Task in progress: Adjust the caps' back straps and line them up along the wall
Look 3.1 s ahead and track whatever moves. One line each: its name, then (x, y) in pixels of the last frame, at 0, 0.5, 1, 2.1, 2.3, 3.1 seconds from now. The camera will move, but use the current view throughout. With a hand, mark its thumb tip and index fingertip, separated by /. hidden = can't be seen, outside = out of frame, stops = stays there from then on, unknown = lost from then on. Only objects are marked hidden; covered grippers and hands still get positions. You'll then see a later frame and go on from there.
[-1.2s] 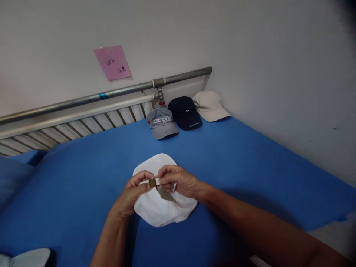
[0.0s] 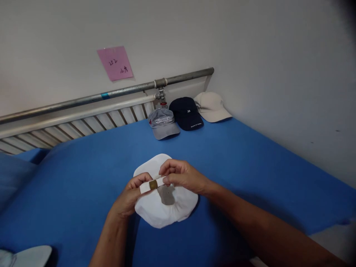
left hand: (154, 185)/(148, 188) (155, 187)/(148, 189) (156, 188)/(149, 192) (156, 203)/(151, 203) (157, 200)/(151, 203) (145, 196)/(143, 201)
right hand: (163, 180)/(161, 176) (162, 182)/(160, 176) (162, 184)/(161, 180) (157, 198)/(161, 201) (156, 197)/(162, 200) (174, 182)/(171, 180)

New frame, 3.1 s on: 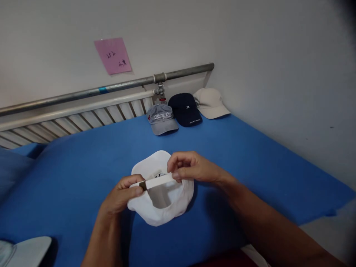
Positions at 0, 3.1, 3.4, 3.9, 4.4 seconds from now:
white CK logo cap: (161, 191) (136, 200) (134, 205) (137, 201) (148, 177)
right hand: (171, 175)/(169, 173) (162, 175)/(165, 175) (162, 177)/(162, 177) (162, 174)/(166, 174) (165, 163)/(166, 162)

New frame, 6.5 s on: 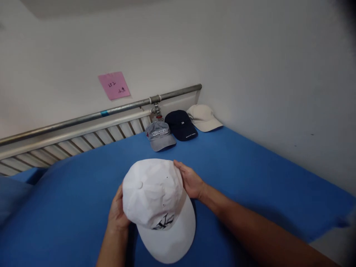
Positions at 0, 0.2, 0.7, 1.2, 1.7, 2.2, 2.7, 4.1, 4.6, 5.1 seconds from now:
white CK logo cap: (159, 208) (162, 201) (165, 196) (160, 197) (129, 185) (126, 175) (127, 141) (134, 144) stops
right hand: (172, 161)/(161, 169) (174, 158)/(165, 163) (176, 157)/(173, 158) (173, 158)/(169, 160) (158, 188)/(157, 186) (149, 181)/(150, 179) (136, 150)/(138, 150) (144, 183)/(142, 183) (147, 194)/(144, 192) (152, 198)/(149, 199)

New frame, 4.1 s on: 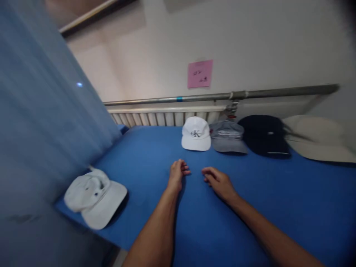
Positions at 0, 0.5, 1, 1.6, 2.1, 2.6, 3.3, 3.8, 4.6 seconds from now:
pale blue-white cap: (95, 197) (95, 197) (110, 188) (221, 204) (224, 186) (228, 193) (224, 190) (217, 189) (216, 192)
left hand: (180, 159)/(183, 162) (126, 205)/(132, 202) (119, 213)/(115, 205) (190, 183)/(185, 172) (220, 193)/(226, 185) (217, 192)/(218, 192) (225, 190)/(227, 190) (219, 187)/(217, 185) (221, 189)/(217, 187)
right hand: (204, 174)/(201, 173) (208, 186)/(203, 183) (214, 193)/(208, 191) (286, 189)/(263, 189) (258, 190)/(253, 181) (269, 220)/(268, 199) (249, 187)/(244, 191) (236, 187)/(230, 187) (233, 194)/(231, 193)

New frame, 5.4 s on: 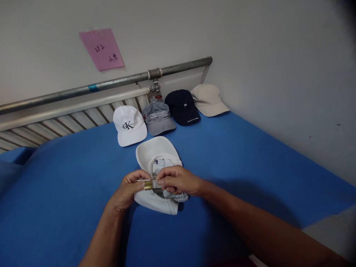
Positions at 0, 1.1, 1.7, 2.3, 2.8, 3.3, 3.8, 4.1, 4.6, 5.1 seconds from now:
pale blue-white cap: (159, 176) (159, 176) (161, 177) (160, 180) (160, 180) (162, 182) (159, 183) stops
left hand: (149, 183)/(149, 181) (152, 181)/(150, 182) (151, 182)/(149, 182) (153, 183)/(151, 183) (153, 183)/(152, 183) (152, 178)/(154, 183) (150, 194)/(153, 188) (159, 204)/(158, 197) (156, 196)/(159, 197) (153, 195)/(160, 193)
right hand: (158, 183)/(157, 184) (158, 182)/(157, 182) (162, 185)/(158, 178) (165, 189)/(158, 179) (166, 188)/(160, 178) (164, 190)/(158, 180) (164, 188)/(160, 183) (161, 205)/(158, 196) (158, 202)/(158, 197) (156, 198)/(158, 196)

